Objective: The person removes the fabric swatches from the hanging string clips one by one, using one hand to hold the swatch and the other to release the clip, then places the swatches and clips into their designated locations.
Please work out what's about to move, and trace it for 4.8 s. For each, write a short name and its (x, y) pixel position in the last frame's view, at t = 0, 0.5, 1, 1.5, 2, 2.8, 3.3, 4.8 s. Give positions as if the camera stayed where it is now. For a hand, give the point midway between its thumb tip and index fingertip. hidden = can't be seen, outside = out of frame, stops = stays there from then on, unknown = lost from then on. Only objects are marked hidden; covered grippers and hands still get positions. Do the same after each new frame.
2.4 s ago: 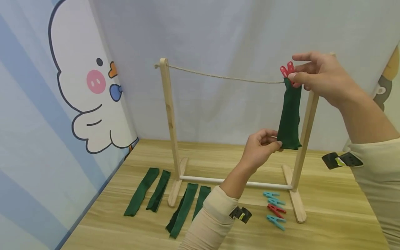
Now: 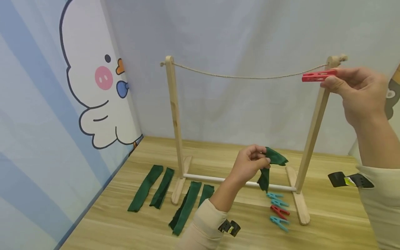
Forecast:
green fabric swatch: (272, 158) (265, 164) (257, 168) (247, 173) (242, 175) (232, 187) (227, 200) (223, 214)
red clothespin: (319, 76) (312, 93) (305, 115) (298, 148) (286, 170) (282, 196) (277, 210) (280, 232)
left hand: (263, 155) (255, 161) (246, 165) (238, 170) (233, 171) (224, 182) (222, 197) (212, 224)
right hand: (316, 79) (310, 96) (302, 119) (294, 150) (281, 171) (276, 193) (273, 203) (280, 229)

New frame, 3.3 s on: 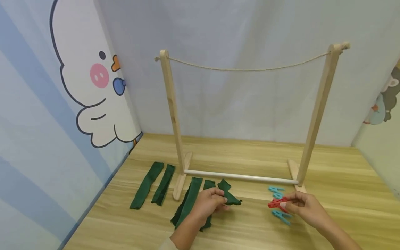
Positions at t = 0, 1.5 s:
green fabric swatch: (228, 195) (225, 209)
red clothespin: (279, 203) (282, 224)
left hand: (223, 192) (214, 219)
right hand: (274, 196) (282, 222)

